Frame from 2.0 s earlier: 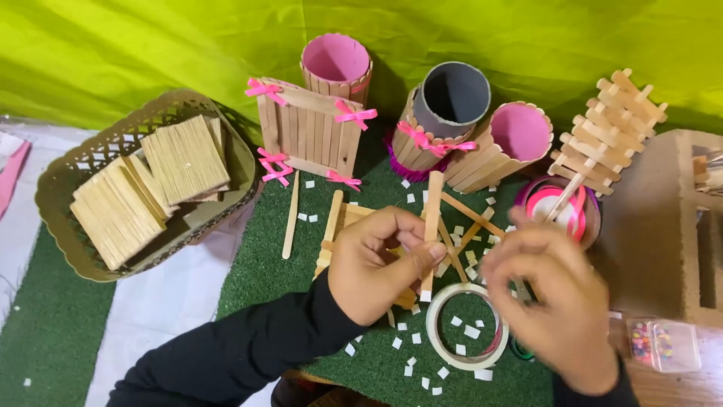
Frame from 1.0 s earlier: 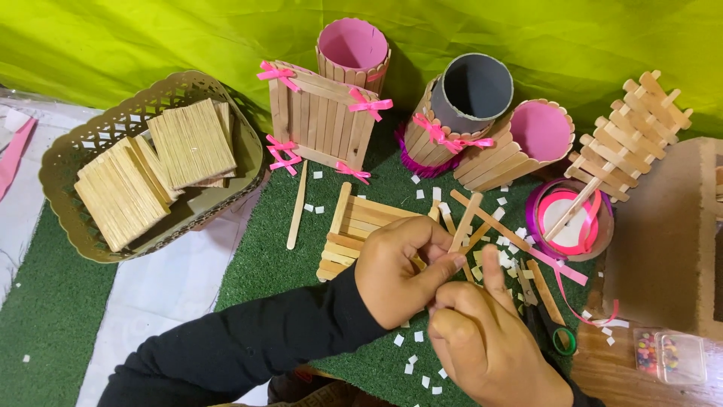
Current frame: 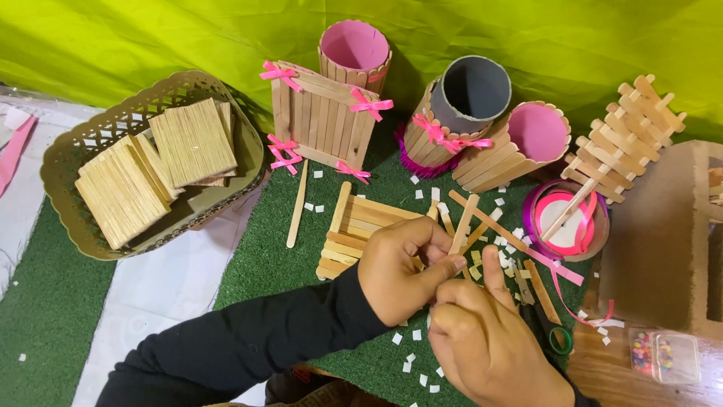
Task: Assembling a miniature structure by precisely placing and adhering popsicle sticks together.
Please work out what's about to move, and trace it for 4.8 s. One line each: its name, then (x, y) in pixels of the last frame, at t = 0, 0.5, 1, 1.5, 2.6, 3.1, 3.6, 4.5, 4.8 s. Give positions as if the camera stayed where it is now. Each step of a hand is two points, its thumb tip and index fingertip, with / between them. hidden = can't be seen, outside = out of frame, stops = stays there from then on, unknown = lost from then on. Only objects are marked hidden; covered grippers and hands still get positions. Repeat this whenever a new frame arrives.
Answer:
wooden popsicle stick: (456, 244) (453, 242) (454, 242) (453, 241) (422, 202) (432, 230) (393, 234) (422, 239) (423, 235)
left hand: (454, 264)/(446, 264) (452, 259)/(443, 258) (454, 264)/(450, 259) (454, 257)/(450, 247) (418, 213)/(422, 205) (433, 246)/(437, 242) (361, 223)/(367, 214) (322, 218)/(334, 210) (324, 219)/(334, 212)
right hand: (432, 318)/(438, 318) (447, 299)/(450, 301) (450, 291)/(448, 300) (444, 300)/(453, 311) (535, 267)/(534, 260) (451, 254)/(451, 230) (411, 247)/(402, 235) (444, 243)/(432, 231) (438, 242)/(428, 227)

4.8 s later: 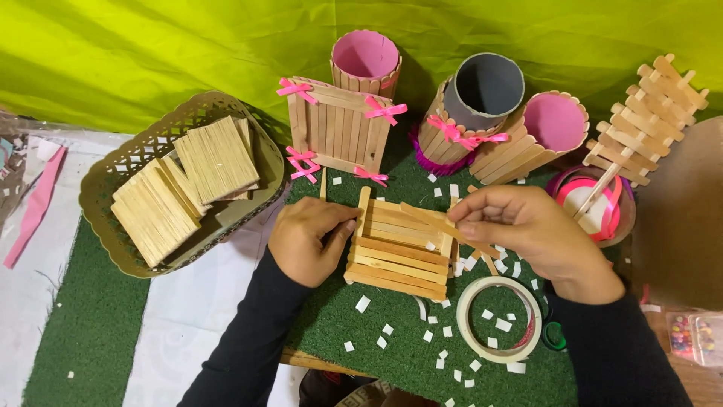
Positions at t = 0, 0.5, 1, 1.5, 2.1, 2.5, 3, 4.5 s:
wooden popsicle stick: (447, 228) (411, 238) (401, 236) (402, 238) (402, 239) (403, 240) (404, 239) (411, 238)
wooden popsicle stick: (483, 253) hidden hidden hidden hidden hidden hidden (510, 229)
left hand: (347, 220)/(357, 213) (342, 219)/(355, 211) (339, 218)/(356, 212) (336, 217)/(355, 211) (336, 218)/(354, 214) (338, 219)/(356, 214) (340, 220)/(352, 213) (538, 254)/(543, 227)
right hand: (463, 235)/(452, 220) (425, 234)/(412, 234) (419, 237)/(404, 236) (419, 237)/(406, 238) (420, 239)/(407, 239) (420, 243)/(408, 240) (422, 244)/(412, 233) (532, 222)/(543, 234)

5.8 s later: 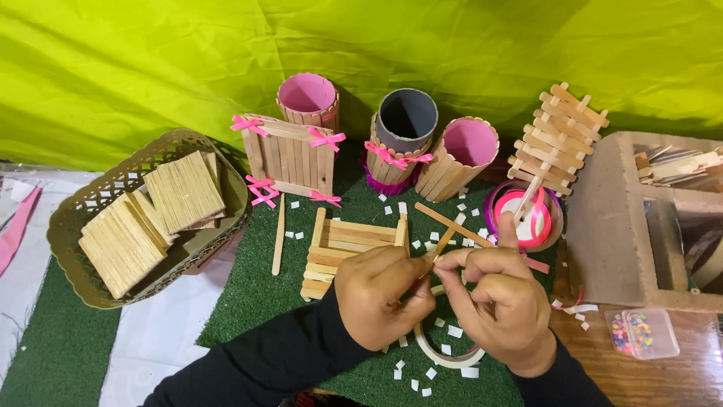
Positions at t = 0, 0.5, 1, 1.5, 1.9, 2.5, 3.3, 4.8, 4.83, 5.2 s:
wooden popsicle stick: (416, 294) (421, 294) (425, 296) (425, 300) (417, 323) (421, 319) (422, 321) (425, 318) (426, 318) (426, 331)
left hand: (423, 281)/(428, 265) (429, 293)/(433, 278) (432, 296)/(433, 284) (431, 301)/(437, 288) (430, 299)/(445, 289) (431, 301)/(438, 289) (431, 299)/(435, 291) (436, 304)/(437, 295) (435, 305)/(437, 296) (438, 312)/(451, 302)
right hand: (444, 272)/(484, 311) (443, 288)/(466, 297) (451, 264)/(453, 275) (448, 267)/(454, 277) (453, 270)/(457, 279) (449, 276)/(457, 279) (453, 280)/(466, 281) (451, 275)/(455, 288) (453, 275)/(456, 287) (458, 285)/(467, 300)

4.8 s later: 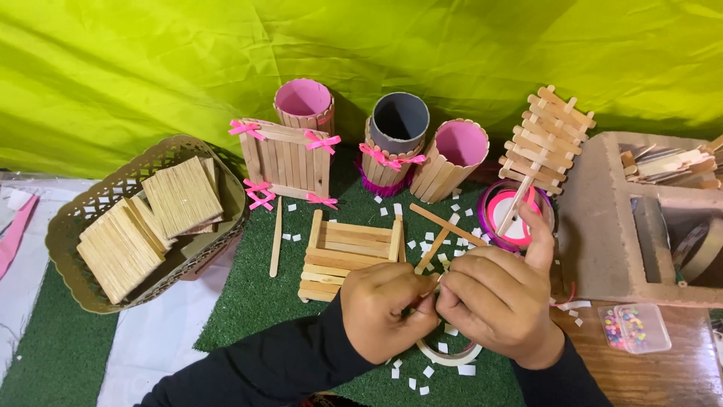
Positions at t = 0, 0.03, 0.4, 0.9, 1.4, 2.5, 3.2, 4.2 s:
wooden popsicle stick: (419, 314) (420, 314) (419, 327) (414, 285) (403, 246) (410, 241) stops
left hand: (429, 301)/(430, 292) (428, 302)/(430, 293) (432, 309)/(444, 298) (405, 259)/(409, 249) (390, 238)/(389, 217) (412, 264)/(405, 279) (412, 265)/(410, 276) (415, 269)/(412, 281)
right hand: (443, 272)/(447, 284) (445, 271)/(448, 283) (450, 282)/(459, 295) (498, 222)/(512, 237) (425, 297)/(437, 280) (423, 293)/(440, 302) (428, 308)/(442, 297) (424, 288)/(430, 290)

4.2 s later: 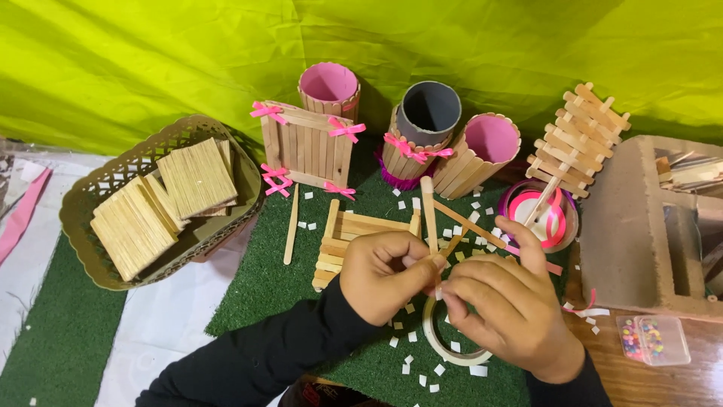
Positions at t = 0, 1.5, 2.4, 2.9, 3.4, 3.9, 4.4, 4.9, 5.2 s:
wooden popsicle stick: (433, 237) (448, 274) (417, 240) (407, 303) (428, 309) (436, 309) (435, 311) stops
left hand: (436, 264)/(432, 276) (451, 292)/(447, 295) (440, 265)/(441, 264) (454, 284)/(452, 285) (452, 283)/(462, 271) (458, 291)/(467, 278) (455, 293)/(464, 282) stops
right hand: (445, 284)/(452, 287) (463, 308)/(502, 295) (460, 283)/(477, 226) (477, 294)/(470, 226) (477, 283)/(514, 236) (479, 292)/(532, 288) (477, 293)/(541, 318) (476, 296)/(520, 319) (481, 296)/(536, 325)

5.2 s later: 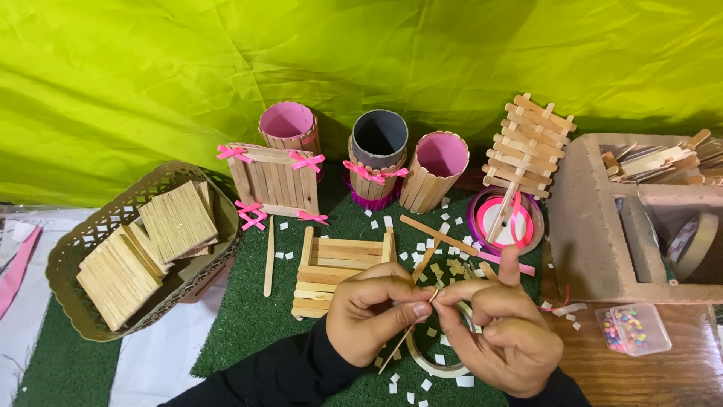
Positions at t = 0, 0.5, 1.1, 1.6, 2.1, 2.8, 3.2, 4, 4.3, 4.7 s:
wooden popsicle stick: (408, 331) (405, 335) (412, 334) (415, 336) (407, 327) (393, 288) (400, 280) (352, 262) stops
left hand: (423, 313)/(430, 301) (425, 317)/(431, 308) (426, 316)/(432, 304) (432, 318)/(439, 308) (418, 299)/(427, 286) (384, 265)/(364, 248) (347, 261)/(331, 207) (290, 273)/(285, 272) stops
right hand: (446, 308)/(494, 331) (444, 311)/(490, 346) (440, 298)/(451, 300) (445, 293)/(453, 303) (472, 308)/(475, 312) (424, 287)/(412, 275) (406, 280)/(401, 266) (347, 260)/(342, 259) stops

